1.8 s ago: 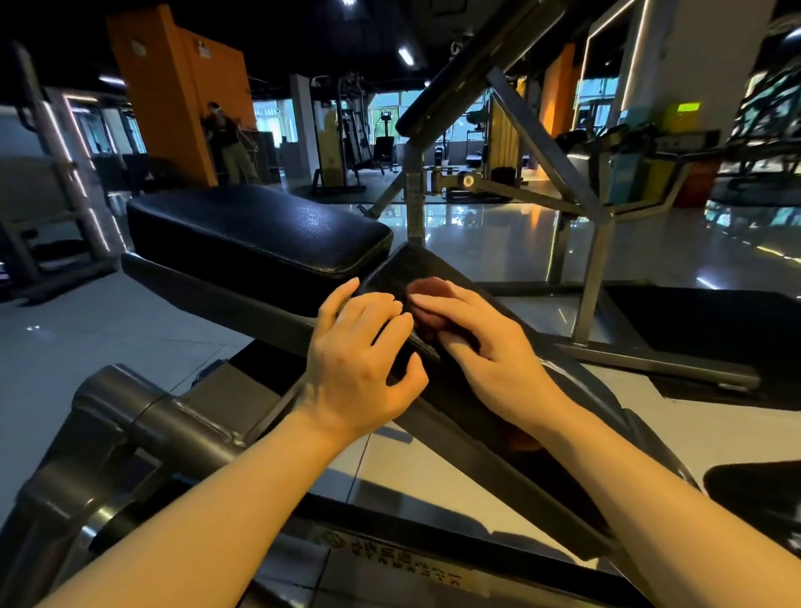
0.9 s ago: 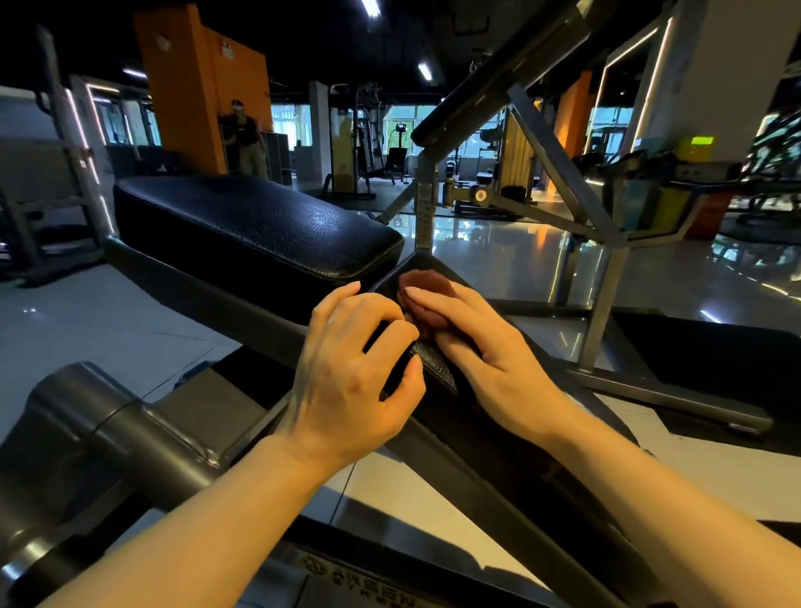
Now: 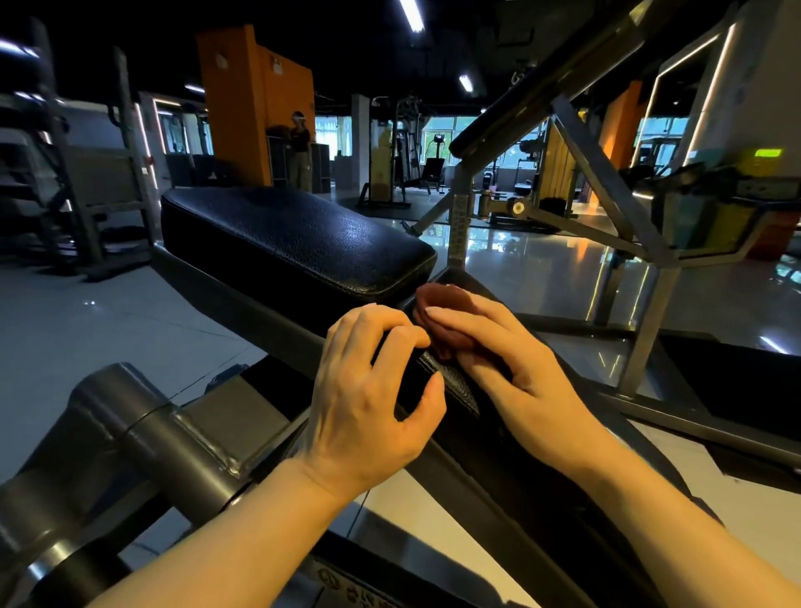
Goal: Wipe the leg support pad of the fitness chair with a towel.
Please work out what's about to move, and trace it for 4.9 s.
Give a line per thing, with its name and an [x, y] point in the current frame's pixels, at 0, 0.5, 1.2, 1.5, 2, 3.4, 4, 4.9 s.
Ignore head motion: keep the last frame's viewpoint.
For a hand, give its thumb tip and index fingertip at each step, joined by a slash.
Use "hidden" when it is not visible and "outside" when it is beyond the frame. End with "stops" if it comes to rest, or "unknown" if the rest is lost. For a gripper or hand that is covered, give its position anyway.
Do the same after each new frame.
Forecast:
reddish-brown towel: [442, 313] [442, 283] [444, 288] [487, 361] [470, 354] [688, 548] [753, 584] [773, 527]
left hand: [435, 365]/[421, 336] [434, 366]/[428, 340] [430, 368]/[426, 343] [426, 385]/[430, 361] [447, 403]/[449, 384] [592, 596]/[601, 518] outside/[691, 595] outside
right hand: [462, 361]/[430, 311] [464, 319]/[436, 282] [455, 329]/[433, 282] [514, 410]/[483, 356] [495, 405]/[466, 348] [709, 598]/[687, 544] outside/[729, 557] [782, 552]/[778, 495]

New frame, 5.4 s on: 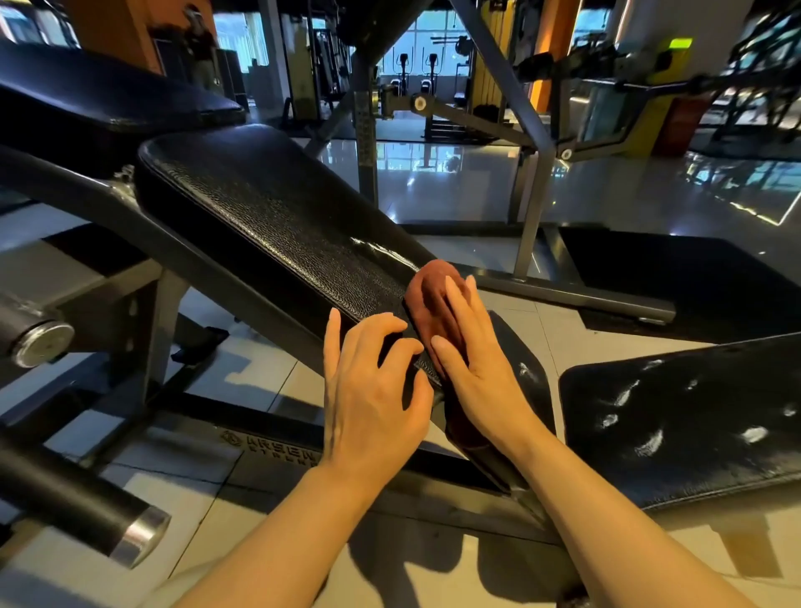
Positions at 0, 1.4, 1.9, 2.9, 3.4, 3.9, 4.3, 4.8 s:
reddish-brown towel: [433, 302] [416, 270] [380, 266] [376, 217] [339, 210] [293, 203] [299, 189] [306, 183]
left hand: [419, 370]/[418, 348] [390, 350]/[387, 322] [390, 329]/[377, 305] [370, 317]/[357, 296] [339, 302]/[321, 272] [311, 273]/[295, 246] stops
right hand: [431, 337]/[445, 276] [427, 296]/[426, 261] [401, 299]/[390, 265] [394, 239]/[380, 213] [358, 243]/[345, 206] [326, 242]/[306, 198] [335, 233]/[294, 198] [339, 226]/[303, 188]

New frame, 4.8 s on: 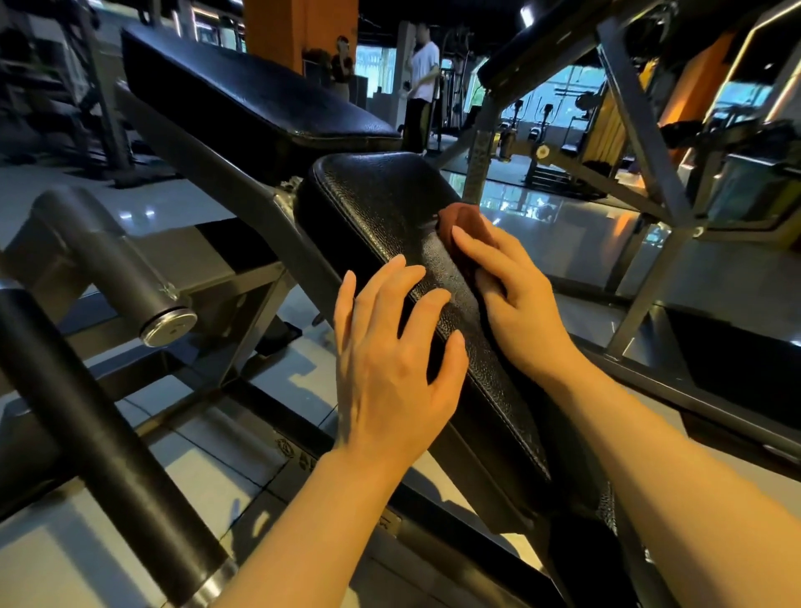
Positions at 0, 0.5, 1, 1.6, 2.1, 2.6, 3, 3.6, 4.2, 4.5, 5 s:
reddish-brown towel: [459, 226] [465, 220] [410, 194] [429, 166] [407, 149] [427, 156] [494, 237] [597, 367] [585, 373] [529, 358] [484, 293]
left hand: [451, 327]/[441, 293] [444, 316]/[431, 283] [425, 286]/[411, 249] [414, 265]/[393, 222] [408, 259]/[396, 221] [419, 283]/[417, 248] [484, 364]/[484, 331] [530, 442]/[521, 398] [510, 425]/[502, 381] [506, 421]/[499, 378] [456, 352]/[432, 296]
right hand: [481, 278]/[454, 230] [475, 262]/[457, 219] [433, 251]/[410, 204] [447, 204]/[427, 163] [426, 185]/[404, 146] [444, 186]/[428, 148] [508, 266]/[494, 227] [607, 401]/[597, 356] [597, 411]/[587, 364] [553, 419]/[532, 368] [507, 341]/[486, 286]

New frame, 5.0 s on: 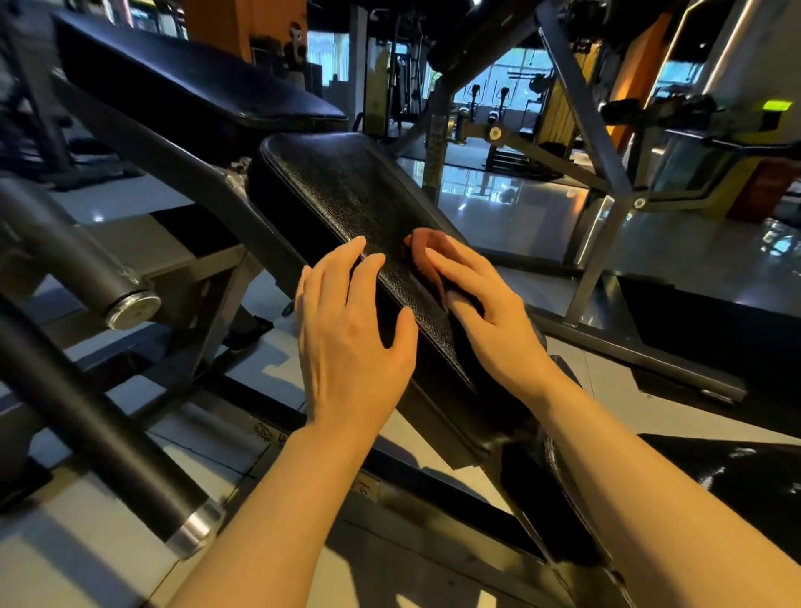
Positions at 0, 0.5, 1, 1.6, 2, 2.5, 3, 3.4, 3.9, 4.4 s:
reddish-brown towel: [428, 256] [398, 198] [338, 162] [325, 128] [357, 137] [359, 132] [372, 144] [362, 165] [424, 222] [516, 290]
left hand: [404, 306]/[379, 259] [386, 279]/[359, 235] [362, 255]/[324, 199] [357, 249]/[322, 199] [369, 253]/[340, 211] [369, 254]/[346, 211] [374, 257]/[361, 219] [393, 279]/[376, 242] [414, 318]/[384, 266] [432, 335]/[417, 297]
right hand: [452, 297]/[429, 249] [417, 237]/[396, 188] [369, 214]/[336, 162] [356, 172]/[324, 131] [383, 177]/[357, 136] [374, 183]/[353, 156] [405, 194]/[374, 155] [402, 231]/[366, 183] [456, 284]/[425, 233] [525, 336]/[508, 292]

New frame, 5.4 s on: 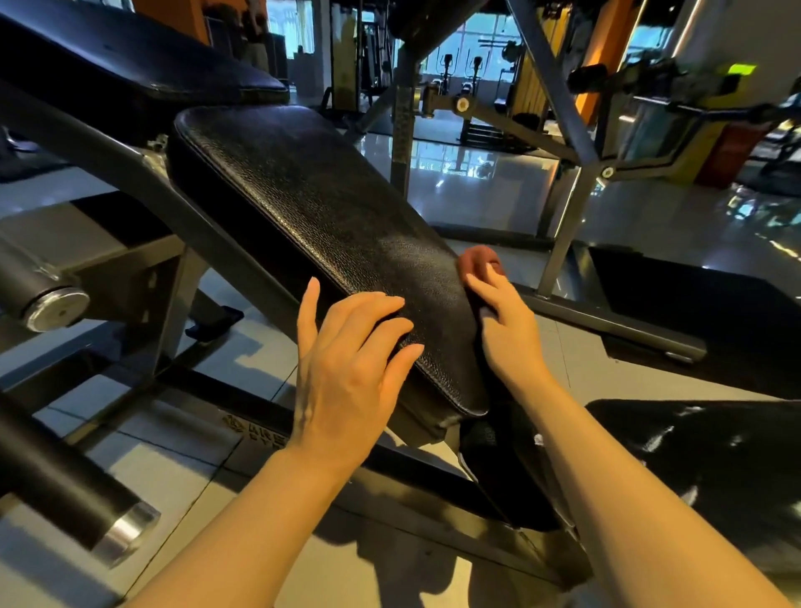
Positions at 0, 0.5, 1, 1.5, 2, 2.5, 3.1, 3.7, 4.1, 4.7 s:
reddish-brown towel: [478, 266] [487, 286] [431, 292] [501, 343] [522, 360] [424, 294] [469, 257] [394, 212] [343, 177] [319, 131]
left hand: [412, 342]/[404, 326] [428, 378]/[418, 346] [426, 374]/[416, 342] [484, 355]/[471, 311] [507, 348]/[513, 291] [399, 324]/[401, 302] [388, 321]/[384, 295] [360, 286]/[341, 246] [329, 254]/[305, 212] [286, 211]/[258, 167]
right hand: [483, 312]/[466, 271] [496, 336]/[477, 294] [461, 364]/[432, 317] [516, 357]/[548, 287] [507, 371]/[552, 274] [409, 345]/[405, 283] [463, 283]/[449, 253] [394, 249]/[375, 217] [353, 218]/[340, 168] [334, 159]/[323, 116]

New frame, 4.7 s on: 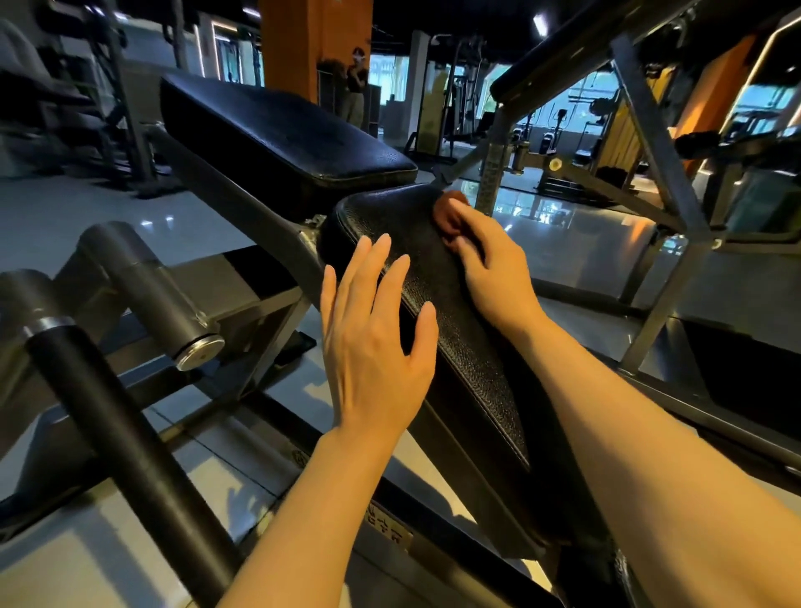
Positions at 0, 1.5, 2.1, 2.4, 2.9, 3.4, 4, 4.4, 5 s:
reddish-brown towel: [449, 214] [527, 293] [562, 389] [575, 382] [576, 389] [503, 307] [593, 358] [634, 502] [691, 595]
left hand: [422, 300]/[401, 255] [531, 423]/[522, 391] [568, 492]/[554, 442] [550, 474]/[542, 430] [513, 446]/[506, 394] [477, 384]/[453, 331] [546, 452]/[540, 417] [612, 582]/[612, 538] outside/[617, 586]
right hand: [461, 241]/[455, 200] [534, 313]/[527, 282] [567, 424]/[564, 370] [586, 407]/[584, 356] [571, 432]/[567, 377] [526, 357]/[502, 304] [599, 394]/[587, 353] [651, 521]/[627, 456] outside/[691, 559]

